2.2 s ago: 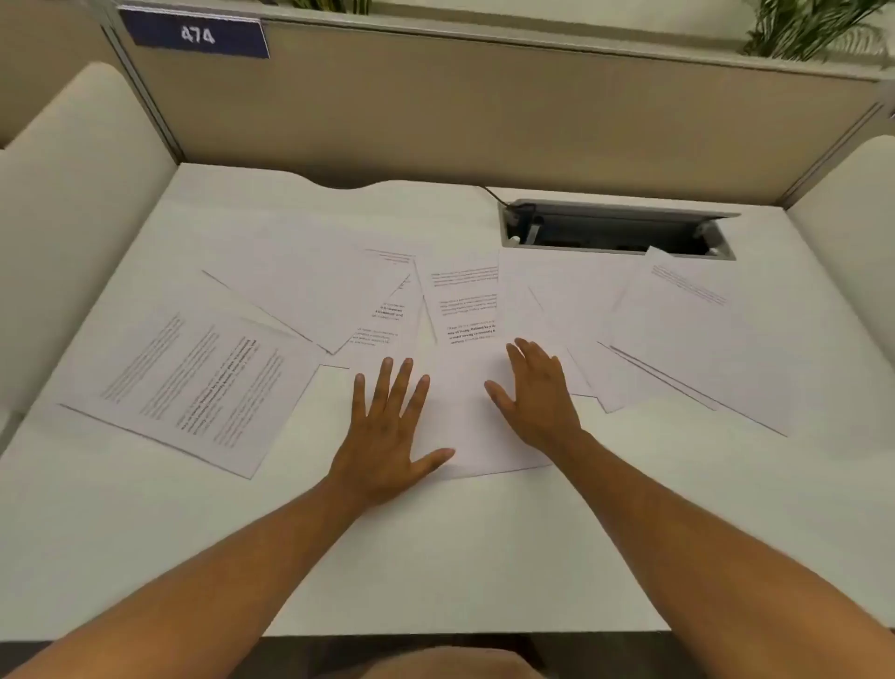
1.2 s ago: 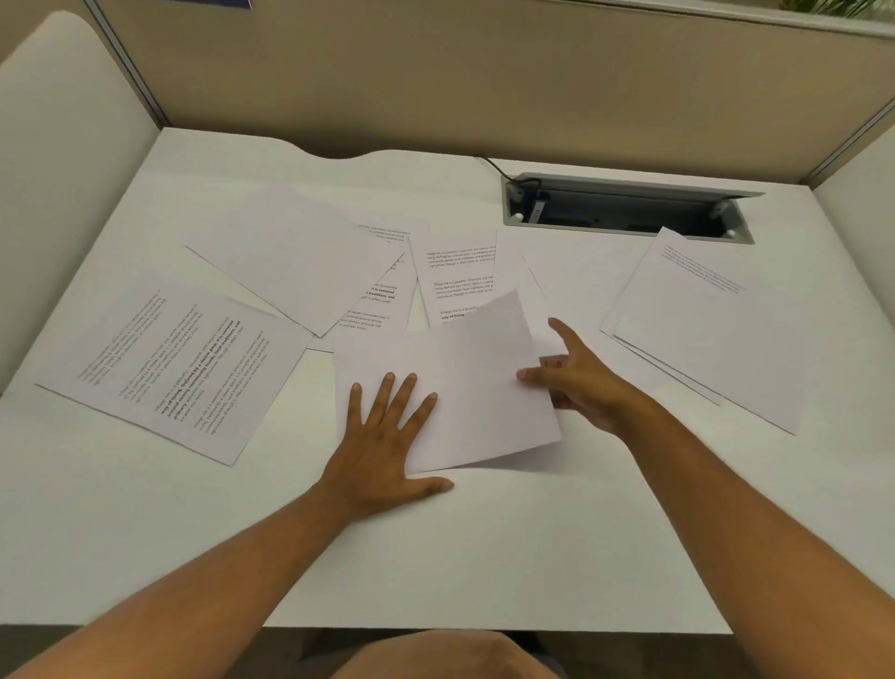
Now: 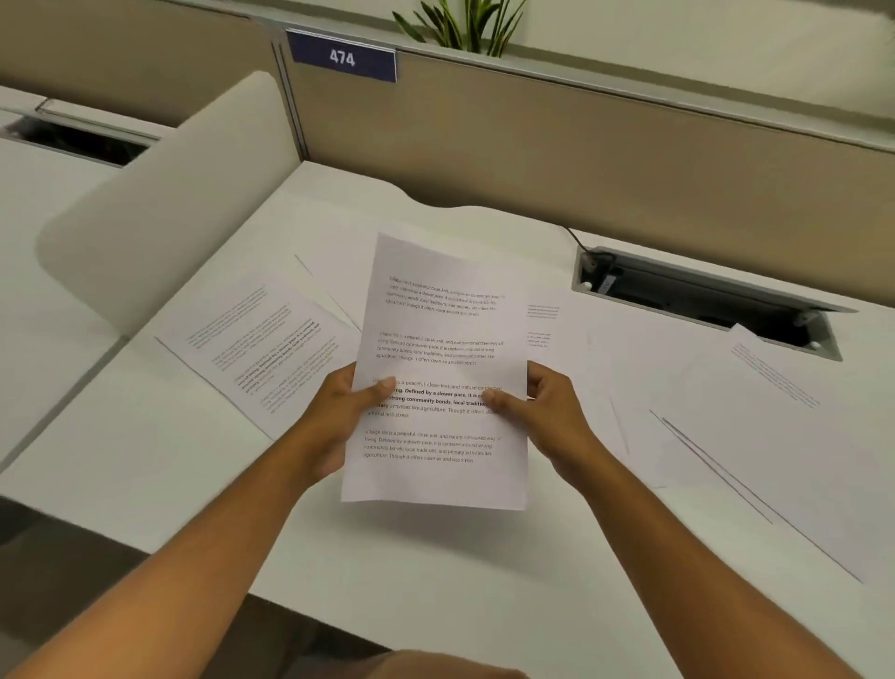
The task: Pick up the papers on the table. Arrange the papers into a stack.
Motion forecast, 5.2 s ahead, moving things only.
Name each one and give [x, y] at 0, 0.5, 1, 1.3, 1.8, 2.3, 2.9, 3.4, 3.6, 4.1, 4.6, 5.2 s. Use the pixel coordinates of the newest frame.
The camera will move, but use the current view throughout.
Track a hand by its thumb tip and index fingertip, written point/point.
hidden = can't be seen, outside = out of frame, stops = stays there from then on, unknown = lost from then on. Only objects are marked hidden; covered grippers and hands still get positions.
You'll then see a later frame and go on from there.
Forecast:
white printed paper sheet: [439, 371] [260, 359] [230, 357] [239, 345] [266, 349] [190, 347] hidden hidden hidden hidden hidden hidden
white printed paper sheet: [259, 347] [259, 347] [325, 342] [330, 366] [409, 322] [260, 337] [290, 339] [290, 333] [293, 330] [274, 332] [255, 322] [264, 328]
white printed paper sheet: [340, 266] [340, 266] [340, 266] [340, 266] [340, 266] [340, 266] [340, 266] [340, 266] [383, 264] [357, 183] [384, 291] [389, 297]
left hand: [394, 380]/[401, 363] [210, 370]/[228, 353] [183, 366]/[202, 349] [189, 355]/[206, 336] [221, 352]/[238, 331] [218, 333]/[254, 326] [253, 351]/[267, 330] [245, 334]/[259, 317] [249, 333]/[263, 315] [232, 334]/[246, 313] [216, 329]/[232, 306] [222, 332]/[237, 311]
right hand: [485, 395]/[490, 371] [375, 361]/[379, 354] [320, 350]/[340, 310] [355, 364]/[357, 365] [459, 379]/[466, 365] [319, 372]/[316, 355] [343, 348]/[351, 344] [413, 305]/[464, 289] [420, 303]/[451, 284] [423, 248]/[430, 214] [359, 365]/[366, 339] [412, 338]/[462, 334]

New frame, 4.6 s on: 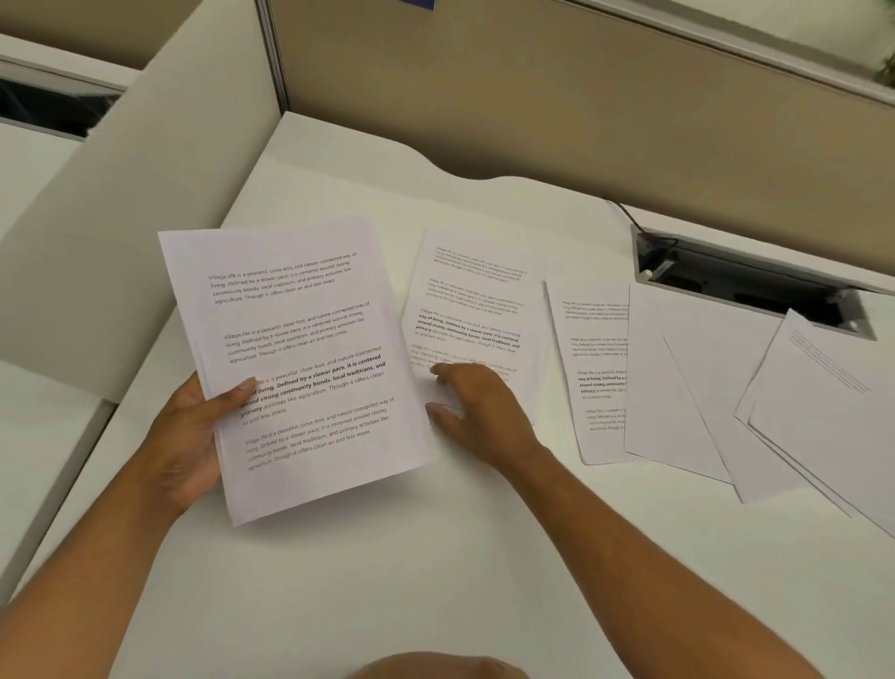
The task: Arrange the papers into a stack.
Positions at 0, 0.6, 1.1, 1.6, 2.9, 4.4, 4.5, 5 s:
white printed paper sheet: [296, 364] [309, 371] [313, 387] hidden hidden hidden hidden hidden
white printed paper sheet: [473, 319] [477, 330] [500, 314] [465, 425] [842, 490] [750, 457] [755, 458] [766, 459]
white printed paper sheet: [825, 420] [825, 420] [825, 420] [825, 420] [834, 436] [823, 427] [844, 430] [795, 412]
white printed paper sheet: [825, 354] [825, 354] [825, 354] [825, 354] [825, 354] [825, 354] [825, 354] [824, 331]
left hand: [252, 386]/[263, 349] [262, 389]/[269, 353] [264, 402]/[273, 365] [391, 390]/[395, 359] [685, 469]/[669, 436] [651, 467]/[638, 433] [656, 467]/[638, 433] [663, 466]/[636, 426]
right hand: [436, 405]/[439, 371] [495, 365]/[543, 351] [532, 345]/[522, 332] [513, 418]/[524, 398] [862, 492]/outside [815, 512]/[816, 492] [850, 510]/[831, 498] [826, 447]/[860, 451]

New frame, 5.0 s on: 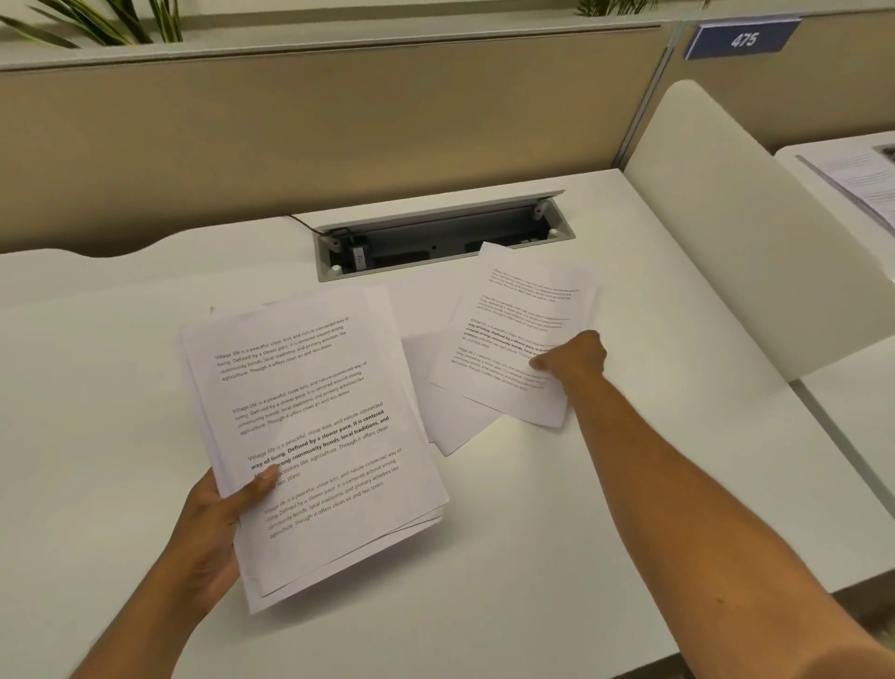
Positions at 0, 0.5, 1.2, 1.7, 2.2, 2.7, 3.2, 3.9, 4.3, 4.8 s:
white printed paper sheet: [315, 431] [289, 444] hidden hidden hidden hidden hidden hidden hidden hidden
white printed paper sheet: [517, 336] [511, 332] [261, 479] [189, 508] [194, 504] [170, 516] [190, 511] hidden hidden hidden
white printed paper sheet: [496, 255] [429, 284] hidden hidden hidden hidden hidden hidden hidden hidden
white printed paper sheet: [441, 399] [441, 399] [441, 399] [441, 399] [375, 319] [376, 427] [402, 409] [127, 518] [89, 500] [85, 503]
left hand: [276, 474]/[276, 438] [246, 482]/[243, 453] [223, 508]/[223, 480] [153, 548]/[149, 517] [156, 543]/[154, 510] [135, 557]/[133, 520] [154, 547]/[151, 513] [65, 516]/[157, 477] [117, 524]/[120, 492] [57, 537]/[69, 499]
right hand: [530, 361]/[569, 349] [541, 362]/[538, 354] [339, 462]/[376, 433] [477, 384]/[534, 358] [463, 363]/[465, 319] [363, 506]/[380, 436] [463, 413]/[476, 392] [296, 475]/[305, 478] [287, 449]/[304, 453] [392, 416]/[455, 399]

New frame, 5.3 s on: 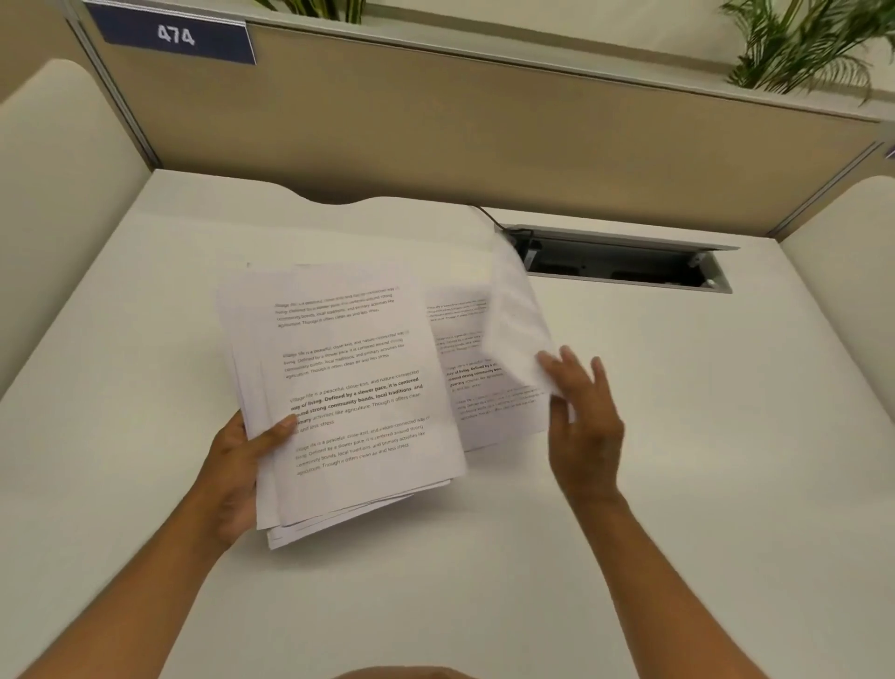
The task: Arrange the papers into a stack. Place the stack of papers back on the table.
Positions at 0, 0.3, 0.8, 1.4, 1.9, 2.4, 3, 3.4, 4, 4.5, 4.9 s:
white printed paper sheet: [350, 392] [312, 372] [321, 395] [335, 397] [344, 390] hidden hidden hidden hidden hidden hidden
white printed paper sheet: [515, 315] [487, 379] [491, 383] [500, 365] [534, 342] [377, 392] [412, 370] [494, 339] [545, 355] [553, 381] [550, 396]
white printed paper sheet: [478, 375] [478, 375] [478, 375] [437, 369] [533, 242] hidden hidden hidden hidden hidden hidden
left hand: [292, 419]/[293, 390] [253, 413]/[253, 380] [269, 424]/[271, 391] [274, 426]/[275, 395] [280, 421]/[278, 395] [247, 379]/[301, 378] [327, 400]/[333, 370] [434, 312]/[430, 309] [509, 360]/[500, 364] [526, 393]/[505, 380] [532, 424]/[521, 382]
right hand: [566, 386]/[554, 356] [487, 462]/[480, 425] [515, 425]/[568, 398] [537, 391]/[564, 382] [562, 389]/[572, 372] [427, 432]/[427, 415] [437, 351]/[437, 331] [541, 328]/[552, 306] [596, 366]/[607, 344] [621, 379]/[623, 350] [637, 396]/[626, 358]

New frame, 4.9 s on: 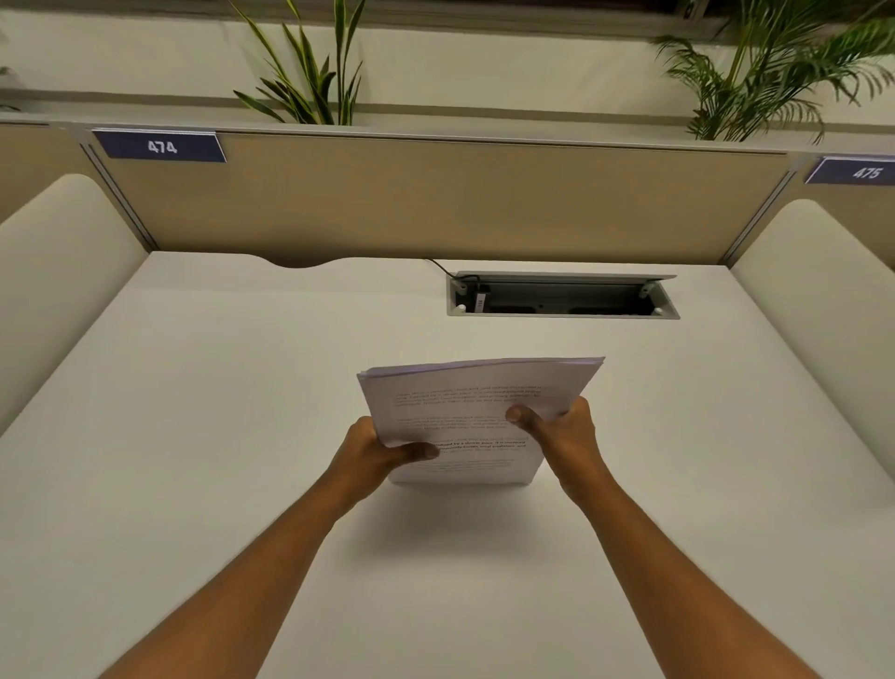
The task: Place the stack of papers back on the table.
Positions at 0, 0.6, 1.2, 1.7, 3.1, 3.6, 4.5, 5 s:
white printed paper sheet: [470, 423] [466, 417] [467, 429] [445, 439] [465, 420] [436, 421] [361, 359] [368, 317]
left hand: [437, 446]/[432, 408] [435, 398]/[429, 374] [433, 409]/[436, 386] [433, 425]/[432, 390] [443, 418]/[436, 381] [409, 405]/[411, 389] [305, 357]/[315, 361] [321, 313]/[324, 318]
right hand: [502, 408]/[511, 377] [494, 398]/[512, 375] [495, 406]/[530, 372] [463, 410]/[472, 331] [515, 431]/[512, 413] [491, 432]/[485, 420] [402, 365]/[405, 360] [400, 319]/[415, 318]

